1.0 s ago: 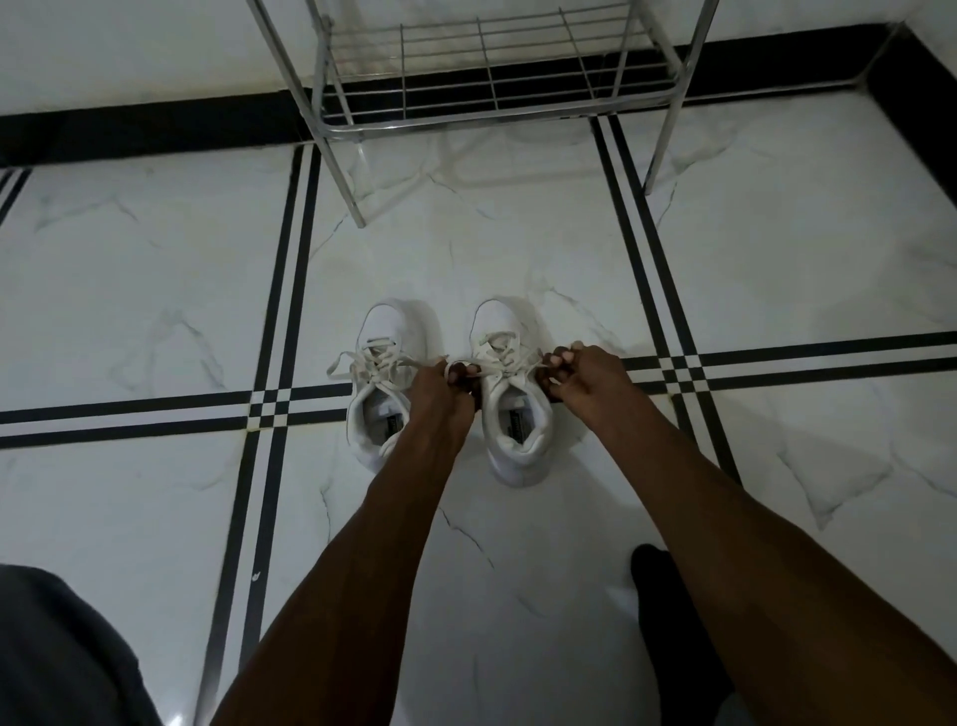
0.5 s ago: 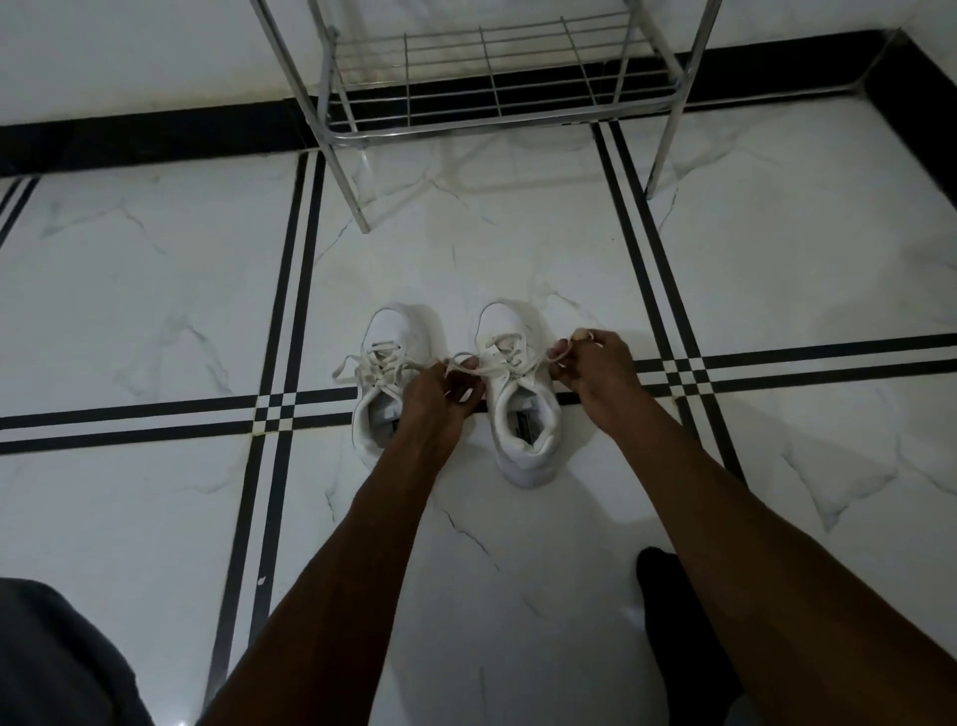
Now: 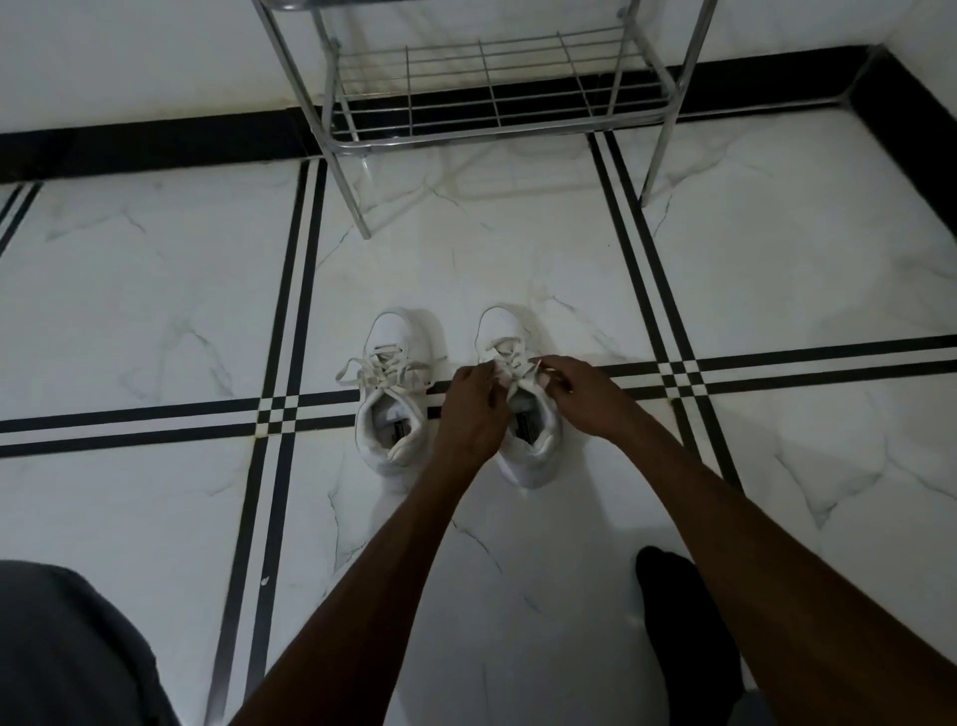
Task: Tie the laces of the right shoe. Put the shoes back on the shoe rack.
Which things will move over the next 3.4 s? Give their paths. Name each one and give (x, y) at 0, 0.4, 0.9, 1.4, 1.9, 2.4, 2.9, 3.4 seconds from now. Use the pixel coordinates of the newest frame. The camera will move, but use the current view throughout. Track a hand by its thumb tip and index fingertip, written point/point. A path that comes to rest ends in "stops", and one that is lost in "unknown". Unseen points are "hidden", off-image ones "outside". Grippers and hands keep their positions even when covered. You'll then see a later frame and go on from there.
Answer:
white left sneaker: (392, 391) (392, 391) (396, 398) (423, 373) (435, 192) outside outside outside
white right sneaker: (517, 391) (513, 393) (471, 387) (489, 366) (539, 159) outside outside outside
left hand: (498, 382)/(493, 368) (471, 375)/(473, 364) (390, 425)/(376, 407) (401, 396)/(389, 370) (404, 203)/(389, 194) outside outside outside
right hand: (542, 378)/(532, 367) (525, 413)/(531, 363) (487, 401)/(490, 354) (504, 387)/(513, 339) (573, 207)/(578, 143) outside outside outside

